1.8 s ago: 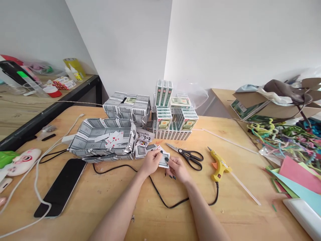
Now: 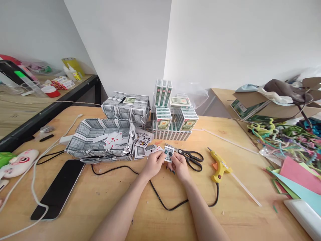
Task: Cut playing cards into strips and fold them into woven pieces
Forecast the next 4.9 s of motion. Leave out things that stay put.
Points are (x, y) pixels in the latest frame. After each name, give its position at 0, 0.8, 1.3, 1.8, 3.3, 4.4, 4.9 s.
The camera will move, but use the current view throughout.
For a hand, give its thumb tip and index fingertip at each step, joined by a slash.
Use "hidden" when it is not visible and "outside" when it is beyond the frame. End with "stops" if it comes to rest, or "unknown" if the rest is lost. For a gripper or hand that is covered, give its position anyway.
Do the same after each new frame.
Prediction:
red-suited playing card: (169, 153) (165, 159) (164, 160) (165, 158) (165, 153) (168, 147) (167, 146)
black-handled scissors: (189, 157) (189, 157) (189, 157) (189, 157) (189, 157) (186, 155) (189, 172)
left hand: (166, 154)/(162, 162) (166, 153)/(159, 163) (167, 154)/(162, 162) (165, 151)/(163, 164) (157, 147)/(161, 153) (163, 149)/(163, 155) (163, 149)/(162, 154)
right hand: (170, 153)/(169, 161) (168, 158)/(168, 168) (167, 159)/(167, 169) (170, 156)/(165, 166) (174, 153)/(171, 156) (194, 162)/(190, 157) (190, 181)/(196, 176)

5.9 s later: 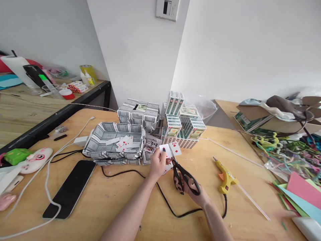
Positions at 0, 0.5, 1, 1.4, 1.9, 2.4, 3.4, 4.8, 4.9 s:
red-suited playing card: (170, 150) (171, 150) (171, 150) (171, 150) (170, 149) (170, 150) (171, 150) (179, 163) (180, 163)
black-handled scissors: (180, 171) (180, 172) (179, 171) (179, 171) (179, 169) (180, 170) (181, 171) (203, 172) (205, 172)
left hand: (165, 152)/(166, 156) (166, 153)/(166, 157) (166, 153)/(167, 156) (166, 152)/(167, 154) (166, 152)/(167, 154) (166, 152)/(167, 154) (167, 152)/(167, 155) (177, 159)/(172, 168) (178, 160)/(172, 169)
right hand: (190, 181)/(176, 170) (189, 180)/(176, 174) (186, 180)/(176, 178) (184, 180)/(175, 178) (183, 179)/(178, 182) (182, 179)/(178, 182) (178, 180)/(175, 184) (188, 164)/(184, 162) (186, 160)/(181, 160)

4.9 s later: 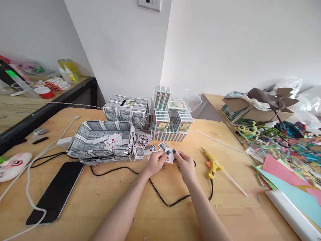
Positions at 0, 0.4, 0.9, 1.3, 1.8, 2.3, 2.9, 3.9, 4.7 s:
red-suited playing card: (170, 156) (163, 151) (167, 153) (165, 151) (164, 150) (163, 150) (163, 154) stops
left hand: (168, 153)/(163, 162) (161, 148)/(158, 158) (167, 155)/(170, 148) (167, 157)/(168, 147) (166, 157)/(168, 148) (166, 155)/(166, 151) (167, 155)/(165, 155) (165, 152)/(165, 150) (165, 151)/(165, 149)
right hand: (175, 152)/(171, 153) (166, 157)/(165, 159) (174, 156)/(171, 159) (166, 160)/(167, 149) (165, 161)/(168, 153) (167, 161)/(165, 158) (164, 159)/(163, 160) (167, 157)/(164, 155) (165, 159)/(164, 153)

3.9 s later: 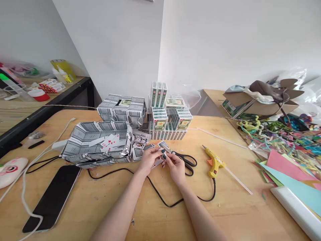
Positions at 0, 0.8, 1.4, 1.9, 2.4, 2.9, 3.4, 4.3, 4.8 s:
right hand: (166, 157)/(163, 155) (165, 159)/(163, 153) (165, 159)/(162, 152) (164, 160)/(161, 155) (165, 159)/(165, 165) (168, 158)/(164, 153) (170, 155)/(165, 155) (166, 158)/(164, 159) (163, 158)/(161, 159)

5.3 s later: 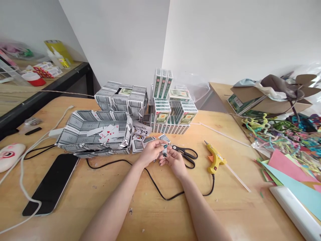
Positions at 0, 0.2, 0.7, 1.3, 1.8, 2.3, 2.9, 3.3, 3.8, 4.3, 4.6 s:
red-suited playing card: (165, 151) (164, 151) (164, 152) (166, 150) (165, 151) (164, 154) (163, 150) (162, 151) (163, 154) (173, 145) (170, 144)
left hand: (167, 146)/(168, 143) (167, 147)/(167, 145) (166, 147)/(166, 145) (167, 149)/(171, 145) (168, 147)/(167, 145) (165, 151)/(170, 149) (162, 145)/(166, 148) (162, 148)/(165, 149) (164, 150)/(168, 151) (166, 152)/(162, 146) (167, 150)/(167, 148)
right hand: (164, 154)/(163, 155) (164, 154)/(161, 155) (161, 156)/(159, 159) (166, 155)/(167, 158) (165, 153)/(160, 155) (167, 157)/(161, 158) (167, 154)/(158, 153) (164, 154)/(158, 155) (165, 158)/(158, 157) (171, 148)/(169, 144) (169, 148)/(167, 146)

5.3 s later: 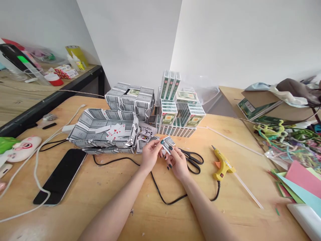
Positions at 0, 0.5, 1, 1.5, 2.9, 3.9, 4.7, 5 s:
red-suited playing card: (166, 147) (166, 152) (163, 158) (165, 158) (167, 156) (167, 155) (167, 154) (169, 152)
left hand: (164, 143)/(163, 144) (166, 150)/(169, 145) (164, 157)/(167, 155) (166, 156)/(172, 155) (168, 154)/(165, 154) (170, 149)/(170, 151) (171, 148)/(168, 152) (168, 145)/(170, 151)
right hand: (172, 149)/(170, 154) (169, 153)/(164, 156) (166, 160)/(159, 163) (167, 157)/(165, 157) (169, 154)/(173, 158) (170, 153)/(172, 155) (173, 150)/(172, 154) (176, 149)/(176, 153)

